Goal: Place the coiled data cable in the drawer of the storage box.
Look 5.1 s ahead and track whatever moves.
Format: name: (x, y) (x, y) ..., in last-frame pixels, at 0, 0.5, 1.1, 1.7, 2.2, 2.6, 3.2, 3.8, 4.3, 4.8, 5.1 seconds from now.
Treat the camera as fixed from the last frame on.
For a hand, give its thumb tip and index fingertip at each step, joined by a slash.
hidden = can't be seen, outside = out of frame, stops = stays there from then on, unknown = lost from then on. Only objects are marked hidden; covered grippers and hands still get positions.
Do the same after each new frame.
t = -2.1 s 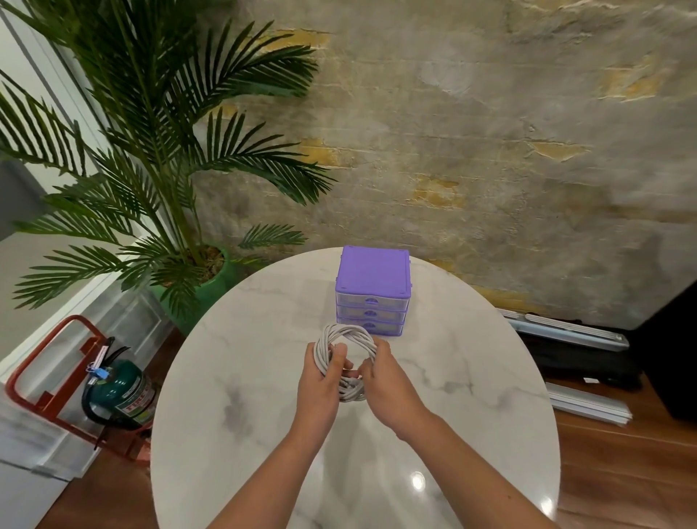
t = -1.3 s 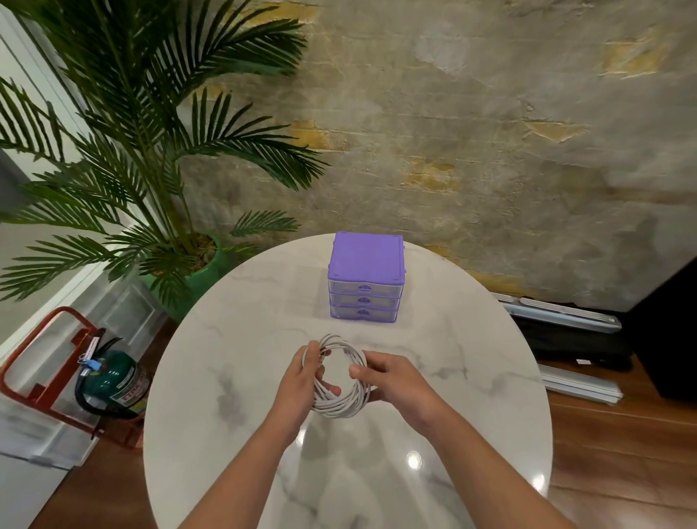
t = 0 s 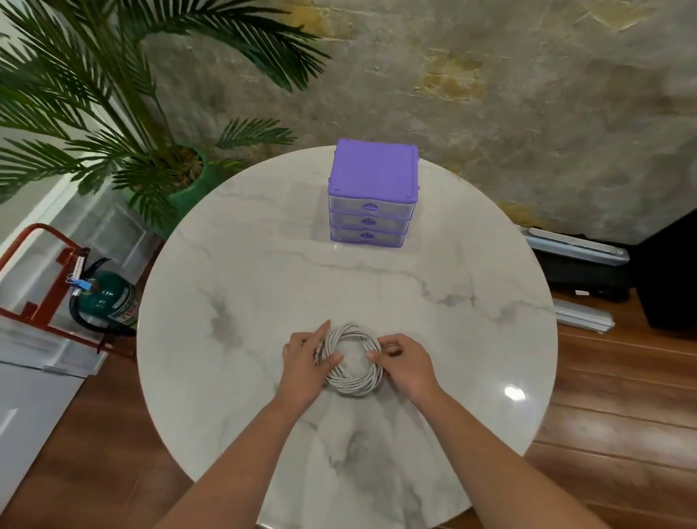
clear plastic drawer with purple handle: (367, 236) (367, 236) (367, 236) (367, 236) (369, 237) (367, 245) (369, 257) (368, 275) stops
left hand: (344, 354)/(328, 325) (313, 356)/(321, 337) (328, 271)/(329, 268) (351, 186)/(342, 199) (350, 192)/(352, 207) (352, 192)/(355, 206) (351, 189)/(345, 203) (348, 193)/(332, 206) (316, 319)/(319, 318) (316, 366)/(318, 363) (335, 345)/(335, 354)
right hand: (367, 356)/(377, 347) (377, 343)/(375, 345) (373, 279)/(376, 289) (369, 241)/(367, 244) (368, 238)/(364, 243) (367, 253)/(364, 257) (393, 260)/(407, 256) (396, 281)/(414, 285) (364, 336)/(366, 330) (363, 365)/(357, 343) (363, 355)/(360, 334)

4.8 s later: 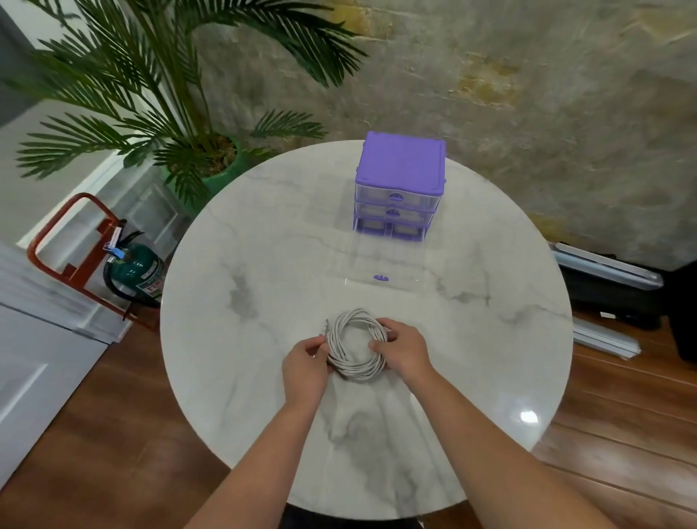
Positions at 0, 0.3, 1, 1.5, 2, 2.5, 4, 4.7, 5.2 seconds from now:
coiled light gray data cable: (356, 345) (359, 334) (389, 249) (394, 238) (396, 237) (400, 232) (400, 218) (396, 173) (396, 173)
clear plastic drawer with purple handle: (383, 263) (383, 263) (383, 263) (383, 263) (383, 263) (383, 263) (383, 263) (384, 257) (388, 239)
left hand: (325, 344)/(327, 342) (345, 324)/(344, 333) (379, 246)/(374, 254) (383, 237)/(375, 245) (381, 242)/(372, 234) (386, 237)/(376, 226) (391, 264)/(382, 224) (387, 171)/(374, 179) (385, 173)/(372, 173)
right hand: (370, 348)/(367, 326) (371, 338)/(370, 315) (406, 253)/(399, 247) (417, 242)/(415, 242) (412, 251)/(420, 242) (390, 257)/(414, 241) (391, 267)/(412, 238) (394, 275)/(406, 252) (396, 247)/(433, 229)

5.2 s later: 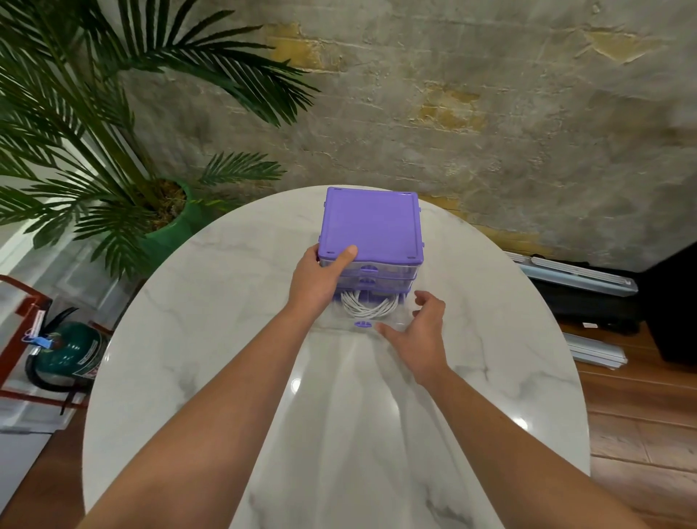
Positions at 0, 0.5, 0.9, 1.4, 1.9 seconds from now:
clear plastic drawer with purple handle: (365, 312) (365, 310) (365, 300) (366, 294) (366, 294)
left hand: (353, 245)/(337, 242) (354, 316)/(329, 269) (352, 297)/(322, 270) (339, 288)/(323, 273) (320, 292)/(319, 272)
right hand: (375, 324)/(415, 295) (387, 322)/(398, 281) (385, 306)/(405, 284) (395, 294)/(408, 283) (410, 296)/(407, 283)

